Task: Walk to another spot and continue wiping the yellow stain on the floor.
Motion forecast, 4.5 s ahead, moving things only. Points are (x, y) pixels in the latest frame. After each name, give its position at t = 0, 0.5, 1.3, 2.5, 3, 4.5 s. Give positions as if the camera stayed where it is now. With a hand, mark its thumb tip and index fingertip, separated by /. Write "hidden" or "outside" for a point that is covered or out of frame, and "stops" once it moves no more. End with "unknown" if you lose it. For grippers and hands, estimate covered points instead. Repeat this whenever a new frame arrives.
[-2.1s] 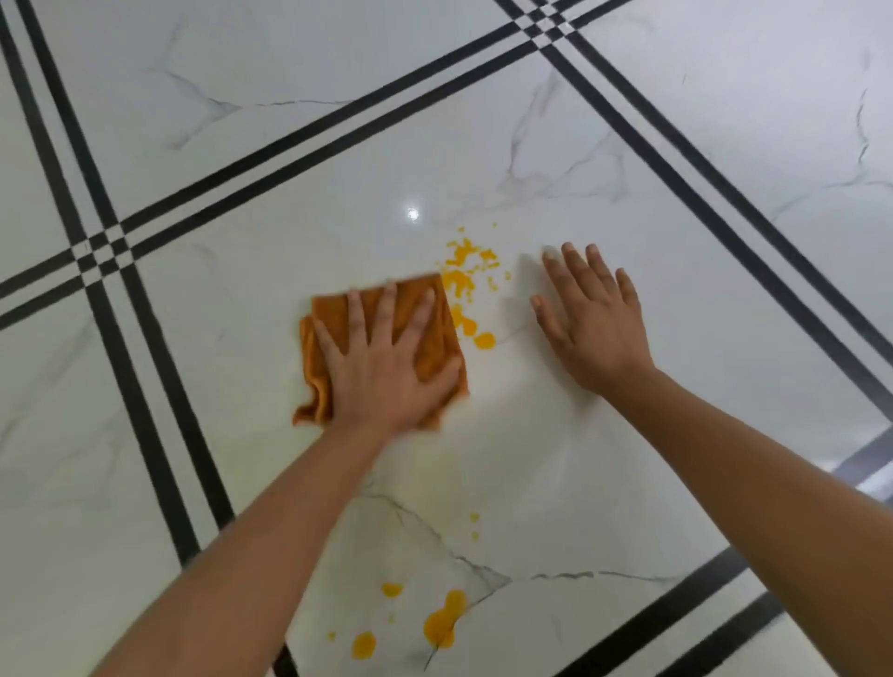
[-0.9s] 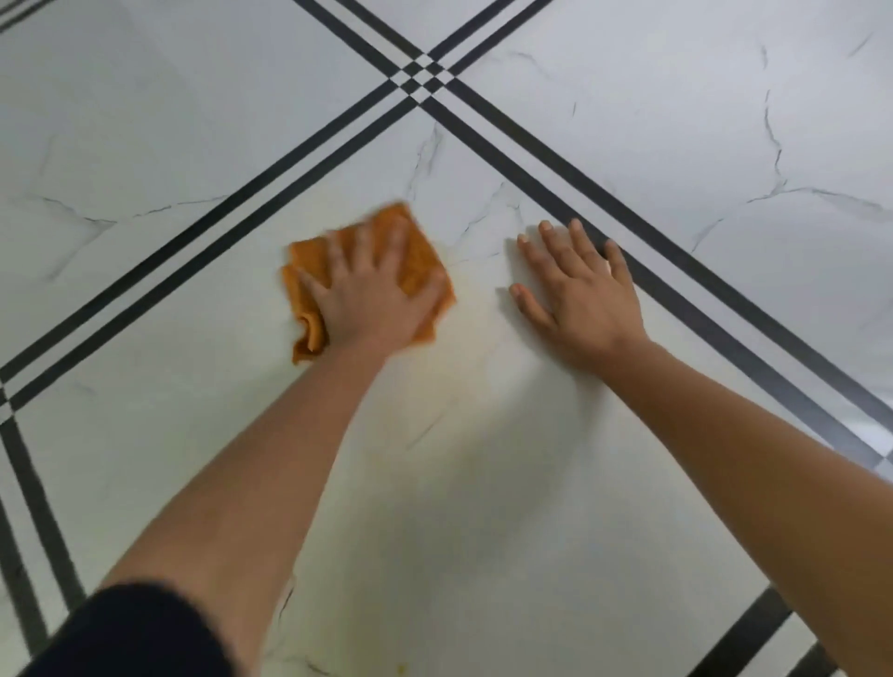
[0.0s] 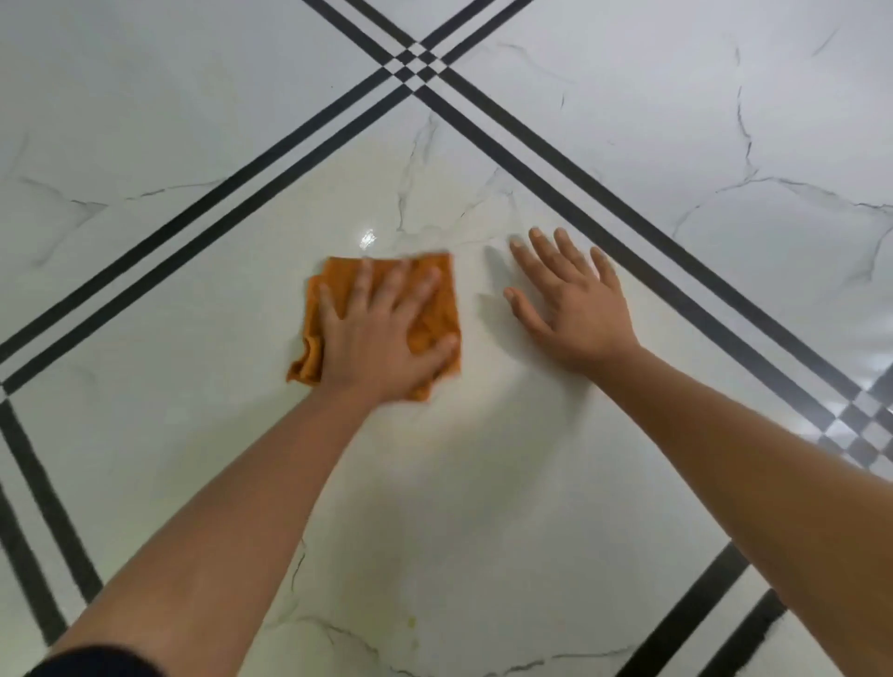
orange cleaning rag: (381, 325) (374, 516) outside outside outside outside
left hand: (452, 333)/(427, 261) (459, 534)/(423, 438) outside outside outside outside
right hand: (512, 289)/(515, 233) (489, 494)/(490, 419) outside/(356, 595) outside outside outside

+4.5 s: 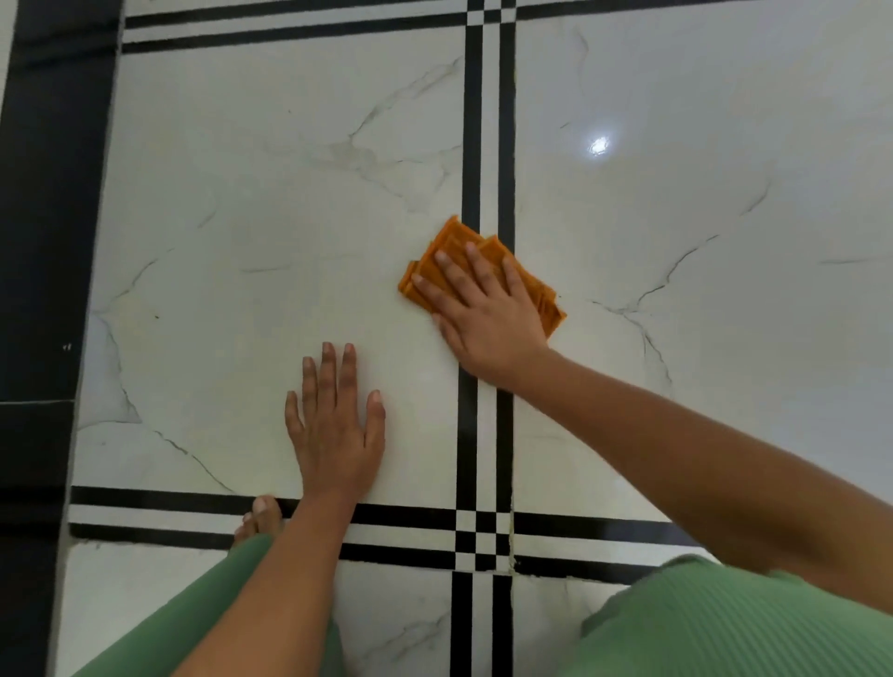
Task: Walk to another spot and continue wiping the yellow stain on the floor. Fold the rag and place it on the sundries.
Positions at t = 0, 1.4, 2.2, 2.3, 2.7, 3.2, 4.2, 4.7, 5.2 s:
orange cleaning rag: (481, 285) (648, 329) (581, 131) (553, 122) (355, 163) (241, 187) (244, 357) (509, 360) hidden
left hand: (373, 395)/(346, 346) (550, 314)/(534, 260) (428, 252)/(399, 220) (394, 267)/(362, 236) (257, 304)/(219, 282) (179, 298)/(141, 280) (188, 425)/(146, 411) (133, 431)/(90, 349) unknown
right hand: (439, 312)/(422, 271) (621, 365)/(592, 330) (545, 158)/(526, 127) (508, 130)/(507, 86) (314, 190)/(303, 157) (234, 220)/(218, 211) (247, 415)/(215, 404) (517, 289)/(485, 196) unknown

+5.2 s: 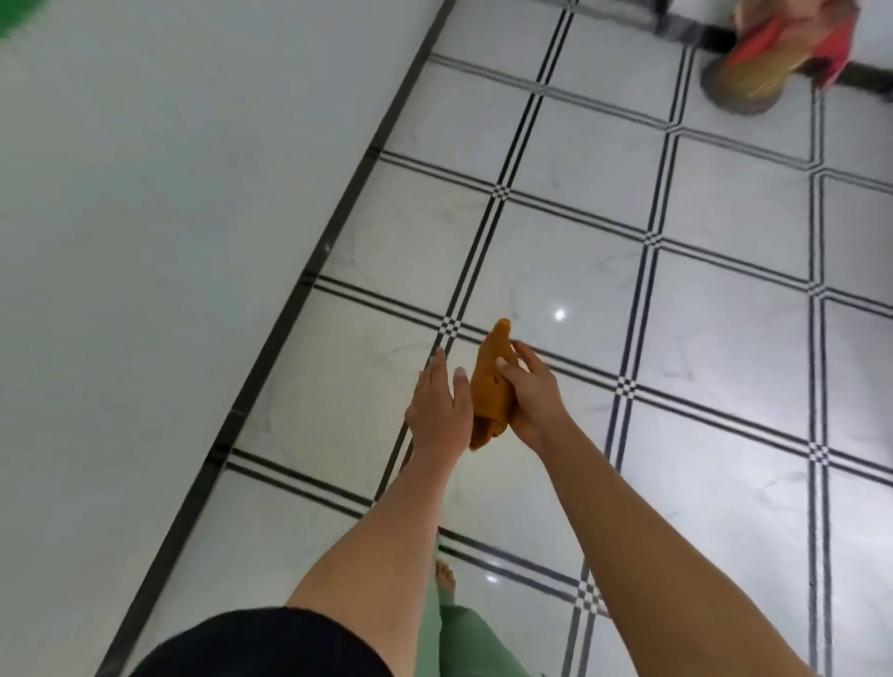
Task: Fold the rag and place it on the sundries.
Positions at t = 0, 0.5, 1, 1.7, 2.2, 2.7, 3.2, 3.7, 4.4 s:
orange cleaning rag: (491, 385) (525, 138) (512, 23) (642, 99) (658, 52) (667, 88) (630, 55) (658, 112) outside
left hand: (456, 367)/(440, 347) (504, 123)/(501, 138) outside outside/(592, 0) (634, 78)/(616, 105) outside (596, 28)/(582, 36) (632, 1)/(583, 0) outside
right hand: (497, 363)/(510, 344) (534, 91)/(522, 114) outside (620, 4)/(592, 4) outside outside/(611, 7) outside outside outside

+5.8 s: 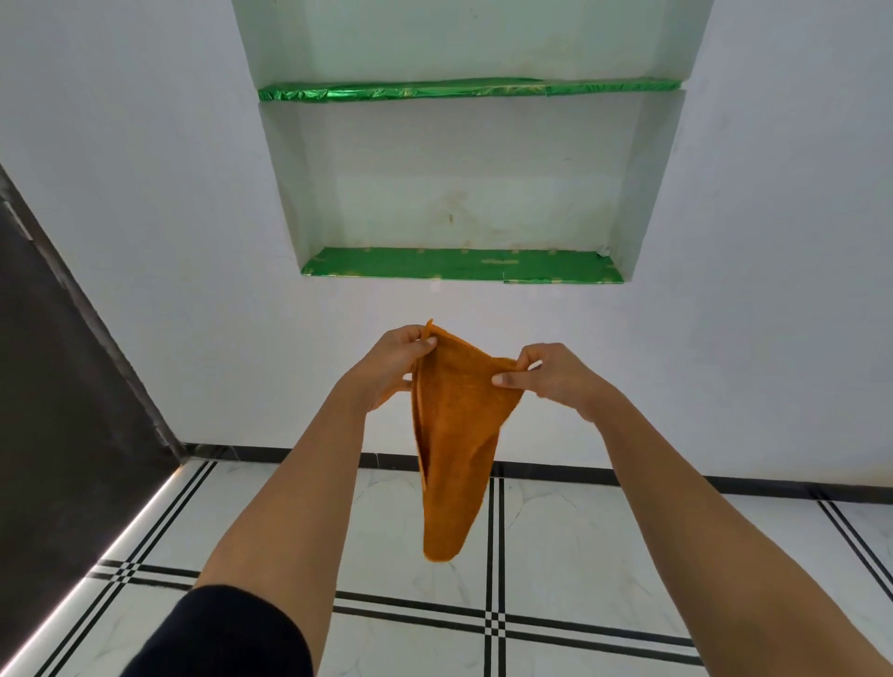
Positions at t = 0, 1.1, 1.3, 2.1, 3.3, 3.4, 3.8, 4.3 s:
orange cleaning rag: (459, 426) (487, 401) (490, 387) (471, 361) (463, 378) (453, 390) (521, 424) outside
left hand: (438, 337)/(446, 338) (453, 349)/(477, 367) (461, 360)/(457, 358) (429, 316)/(424, 315) (450, 327)/(454, 328) (467, 335)/(468, 335) (471, 355)/(474, 356) outside
right hand: (490, 375)/(514, 380) (489, 348)/(477, 323) (494, 345)/(488, 318) (510, 318)/(523, 314) (482, 385)/(493, 352) (468, 388)/(477, 346) (517, 403)/(529, 392) outside

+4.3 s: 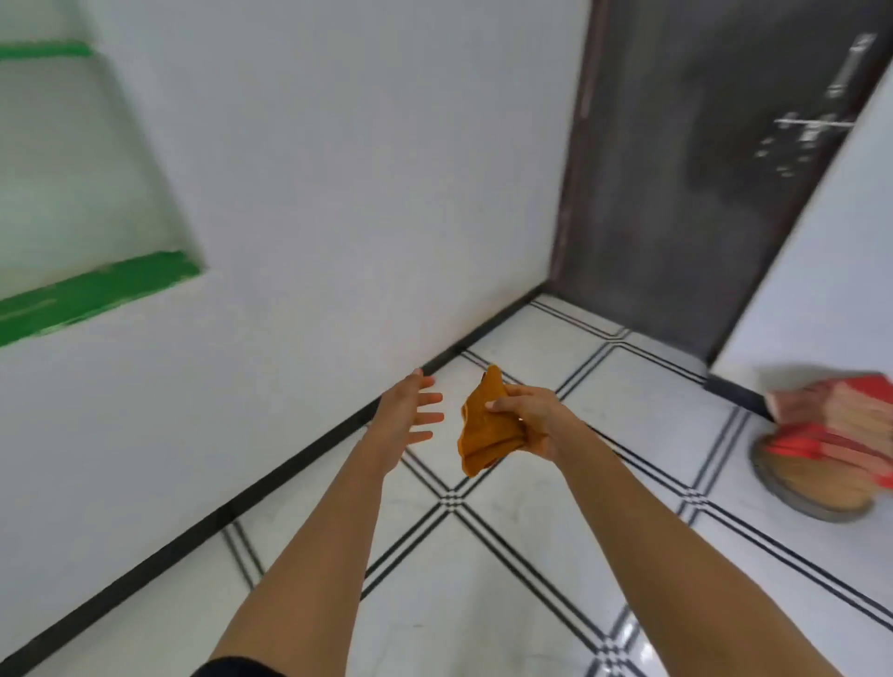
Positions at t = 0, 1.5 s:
orange cleaning rag: (490, 423) outside
left hand: (420, 369)/(438, 380) (892, 346)/(889, 361)
right hand: (485, 409)/(486, 394) outside

